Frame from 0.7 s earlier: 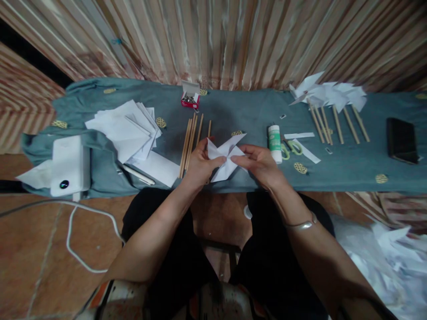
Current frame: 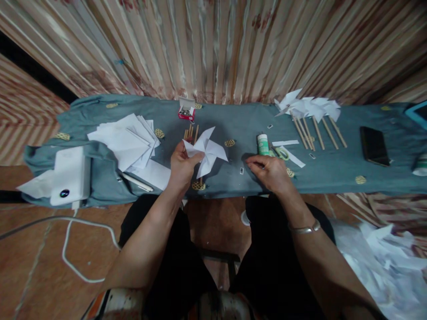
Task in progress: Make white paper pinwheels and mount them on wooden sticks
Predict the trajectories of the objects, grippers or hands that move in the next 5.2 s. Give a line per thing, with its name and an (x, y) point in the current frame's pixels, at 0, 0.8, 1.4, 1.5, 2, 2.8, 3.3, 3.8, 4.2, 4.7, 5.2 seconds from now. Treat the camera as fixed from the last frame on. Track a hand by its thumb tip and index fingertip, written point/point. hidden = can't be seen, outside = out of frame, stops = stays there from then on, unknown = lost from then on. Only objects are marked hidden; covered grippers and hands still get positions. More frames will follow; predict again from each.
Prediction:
white paper pinwheel: (205, 152) (203, 153) (210, 156) (212, 157) (214, 160) stops
left hand: (205, 154)/(193, 142) (203, 154)/(191, 143) (212, 156)/(198, 143) (215, 157)/(202, 143) (219, 161)/(205, 144) (219, 162)/(205, 143) (220, 162)/(207, 143) stops
right hand: (250, 165)/(243, 163) (232, 160)/(227, 161) (226, 160)/(224, 159) (223, 161)/(221, 160) (221, 164)/(218, 164) stops

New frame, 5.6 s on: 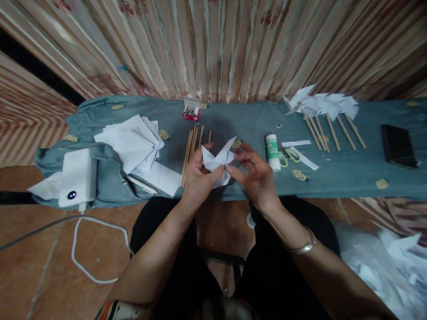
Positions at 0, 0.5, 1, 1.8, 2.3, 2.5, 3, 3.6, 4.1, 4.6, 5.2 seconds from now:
white paper pinwheel: (222, 163) (228, 168) (226, 167) (227, 165) (232, 167) stops
left hand: (227, 166)/(215, 146) (232, 171)/(221, 151) (229, 169)/(219, 149) (233, 168)/(219, 151) (236, 170)/(224, 153) (235, 169)/(223, 152) (235, 169)/(220, 150) (234, 169)/(219, 148) (236, 169)/(220, 148) (236, 168)/(222, 150) (237, 169)/(222, 153)
right hand: (226, 169)/(234, 160) (228, 171)/(236, 148) (226, 170)/(234, 153) (228, 166)/(235, 153) (232, 169)/(239, 156) stops

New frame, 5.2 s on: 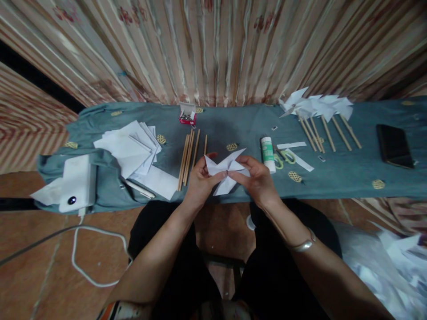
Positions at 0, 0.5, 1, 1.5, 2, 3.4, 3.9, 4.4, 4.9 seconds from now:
white paper pinwheel: (227, 171) (226, 172) (236, 165) (245, 162) (245, 173) (246, 175) (248, 177) (249, 183) (250, 182)
wooden stick: (206, 148) (206, 148) (206, 148) (204, 162) (221, 163) (232, 170) (234, 170) stops
small metal thumbtack: (228, 172) (227, 173) (237, 165) (245, 162) (246, 176) hidden hidden hidden hidden
left hand: (231, 173)/(217, 156) (230, 173)/(219, 157) (214, 156)/(212, 153) (206, 153)/(210, 140) (226, 162)/(227, 159) (242, 175)/(243, 174) stops
right hand: (225, 172)/(231, 162) (226, 174)/(230, 163) (237, 164)/(240, 155) (247, 161)/(248, 153) (248, 177)/(253, 168) (260, 181)/(256, 162) (262, 181)/(256, 165) (262, 185)/(254, 169) (263, 187)/(257, 167)

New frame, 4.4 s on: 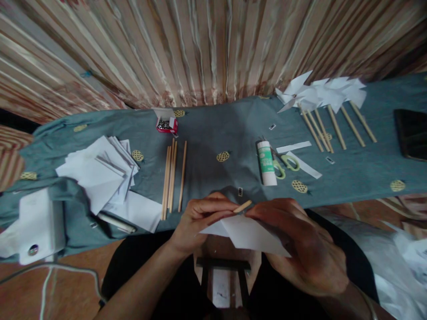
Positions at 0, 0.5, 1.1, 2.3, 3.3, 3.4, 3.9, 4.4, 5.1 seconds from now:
white paper pinwheel: (243, 233) (244, 232) (245, 232) (246, 232) (238, 190) (237, 188) (224, 199) (217, 222) (220, 214)
wooden stick: (220, 224) (221, 223) (222, 223) (223, 222) hidden hidden (212, 264) (215, 295) (221, 271)
left hand: (235, 212)/(241, 211) (234, 215)/(240, 211) (237, 214)/(243, 215) (236, 217)/(243, 212) (231, 201)/(224, 220) (231, 198)/(228, 214) (231, 224)/(228, 220) (227, 250)/(226, 237) (227, 231)/(228, 230)
right hand: (261, 230)/(248, 216) (263, 233)/(252, 217) (265, 237)/(253, 217) (264, 232)/(255, 214) (240, 193)/(247, 183) (240, 191)/(245, 180) (227, 201)/(228, 187) (221, 217)/(217, 208) (224, 209)/(215, 203)

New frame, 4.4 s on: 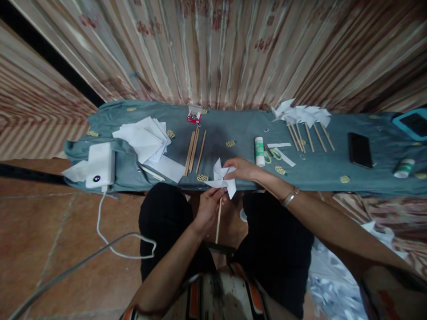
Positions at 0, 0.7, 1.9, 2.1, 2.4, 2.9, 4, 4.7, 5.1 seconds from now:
white paper pinwheel: (223, 180) (224, 179) (224, 179) (224, 178) (223, 178) (223, 177) (228, 153) (236, 137) (245, 133)
wooden stick: (220, 211) (223, 209) (222, 206) (222, 205) (222, 204) (223, 204) (218, 178) (221, 156) (217, 150)
small metal thumbtack: hidden hidden hidden hidden hidden hidden (229, 153) (236, 139) (245, 134)
left hand: (229, 190)/(228, 188) (228, 188)/(229, 189) (228, 187)/(229, 191) (228, 187)/(229, 193) (229, 186)/(229, 195) (229, 186)/(229, 191) (231, 162)/(228, 171) (234, 146)/(232, 152) (227, 144)/(226, 139)
right hand: (225, 179)/(223, 174) (227, 177)/(220, 173) (227, 178)/(223, 173) (228, 177)/(223, 173) (227, 177)/(224, 175) (227, 178)/(222, 173) (230, 153)/(229, 147) (235, 140)/(238, 137) (244, 133)/(246, 132)

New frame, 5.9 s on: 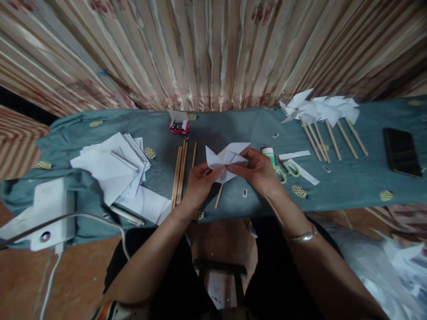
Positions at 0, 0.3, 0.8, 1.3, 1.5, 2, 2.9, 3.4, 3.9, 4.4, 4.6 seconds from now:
small metal thumbtack: (226, 165) (224, 165) (222, 163) (222, 164) (224, 165) (226, 168) (231, 174) hidden hidden hidden hidden
right hand: (226, 168)/(233, 160) (224, 167)/(234, 158) (232, 168)/(232, 161) (229, 169)/(223, 165) (229, 168)/(224, 167) (229, 170)/(229, 171) (232, 173)/(233, 175) (241, 162)/(240, 155) (227, 173)/(232, 155) (243, 154)/(236, 167) (233, 166)/(232, 170)

